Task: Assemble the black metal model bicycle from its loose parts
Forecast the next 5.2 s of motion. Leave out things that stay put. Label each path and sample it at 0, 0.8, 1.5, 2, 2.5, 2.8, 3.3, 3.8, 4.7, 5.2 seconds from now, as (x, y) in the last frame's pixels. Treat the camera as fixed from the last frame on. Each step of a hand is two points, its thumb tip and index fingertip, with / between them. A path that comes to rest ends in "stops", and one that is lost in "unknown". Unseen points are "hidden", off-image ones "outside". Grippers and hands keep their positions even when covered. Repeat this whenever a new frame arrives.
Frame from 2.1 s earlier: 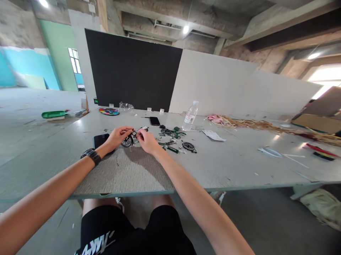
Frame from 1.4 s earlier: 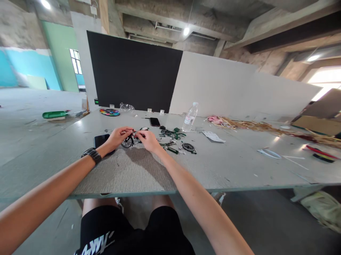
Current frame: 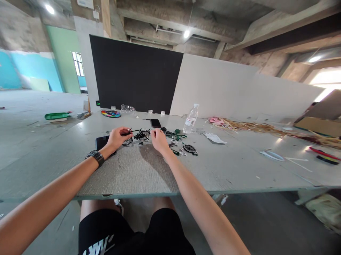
black model bicycle: (136, 136) (135, 136) (136, 136) (137, 136) (137, 138) (138, 137) (137, 137) (137, 137) (131, 128) (134, 131)
small black bicycle stand: hidden hidden hidden hidden hidden hidden (158, 145) (156, 145) (152, 146) (151, 145)
left hand: (134, 135)/(131, 131) (132, 133)/(128, 131) (134, 134)/(131, 132) (136, 136)/(134, 135) (139, 137)/(135, 140) (136, 135)/(134, 137) (134, 133)/(133, 136) (134, 134)/(133, 136) (125, 125)/(124, 128) (129, 128)/(128, 131)
right hand: (152, 132)/(151, 135) (154, 141)/(152, 141) (140, 145)/(138, 144) (142, 143)/(140, 143) (143, 132)/(139, 131) (141, 144)/(138, 144) (163, 138)/(160, 137) (160, 149)/(161, 145) (156, 143)/(156, 142) (157, 144)/(156, 140)

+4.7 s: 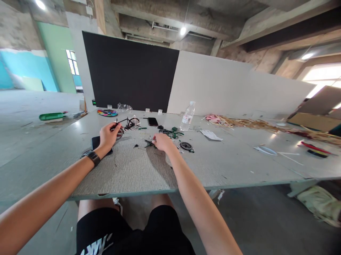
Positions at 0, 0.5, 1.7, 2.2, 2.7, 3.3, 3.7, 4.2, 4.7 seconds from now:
black model bicycle: (127, 127) (130, 129) (136, 136) (137, 137) stops
small black bicycle stand: (149, 144) (148, 143) (144, 145) (142, 146) (142, 146) hidden hidden hidden hidden
left hand: (121, 124)/(121, 127) (125, 127)/(125, 129) (132, 132)/(131, 135) (133, 133)/(131, 136) (134, 134)/(131, 137) (137, 139)/(135, 143) stops
right hand: (153, 141)/(153, 140) (153, 142)/(153, 138) (150, 140)/(150, 138) (146, 143)/(149, 141) (145, 146)/(148, 141) stops

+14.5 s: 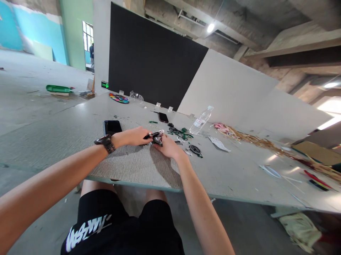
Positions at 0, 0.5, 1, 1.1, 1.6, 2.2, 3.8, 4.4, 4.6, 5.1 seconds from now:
black model bicycle: (155, 137) (155, 137) (155, 138) (155, 138) (155, 137) (154, 137) (153, 132) (154, 129) (152, 130) (145, 117)
left hand: (153, 140)/(148, 142) (152, 141)/(149, 143) (152, 142)/(148, 143) (152, 141)/(148, 143) (152, 141)/(148, 142) (153, 138)/(146, 141) (151, 133)/(150, 134) (150, 126)/(148, 125) (149, 125)/(147, 127) (141, 115)/(139, 118)
right hand: (155, 145)/(158, 140) (155, 145)/(158, 141) (155, 144)/(157, 139) (155, 144)/(156, 139) (158, 143)/(158, 142) (158, 145)/(159, 140) (156, 132)/(155, 130) (161, 129)/(162, 125) (159, 130)/(160, 125) (148, 138)/(147, 137)

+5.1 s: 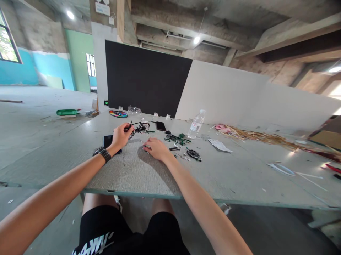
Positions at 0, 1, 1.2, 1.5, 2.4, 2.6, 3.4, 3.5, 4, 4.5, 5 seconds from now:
black model bicycle: (137, 128) (141, 135) (146, 138) (147, 139) (146, 140) (146, 140) (146, 140) (146, 140) (146, 141) (147, 140) (139, 130)
left hand: (133, 126)/(133, 130) (140, 131)/(138, 135) (142, 134)/(140, 137) (144, 136)/(142, 140) (143, 135)/(142, 138) (144, 135)/(142, 139) (143, 135)/(141, 139) (143, 135)/(141, 139) (143, 135)/(141, 139) (144, 135)/(142, 140) (136, 128)/(136, 132)
right hand: (144, 147)/(143, 146) (147, 141)/(146, 138) (153, 132)/(152, 131) (153, 132)/(152, 131) (155, 131)/(151, 130) (155, 131)/(151, 130) (155, 132)/(152, 131) (155, 132)/(152, 131) (152, 137)/(150, 130) (153, 136)/(149, 132) (168, 140)/(166, 140)

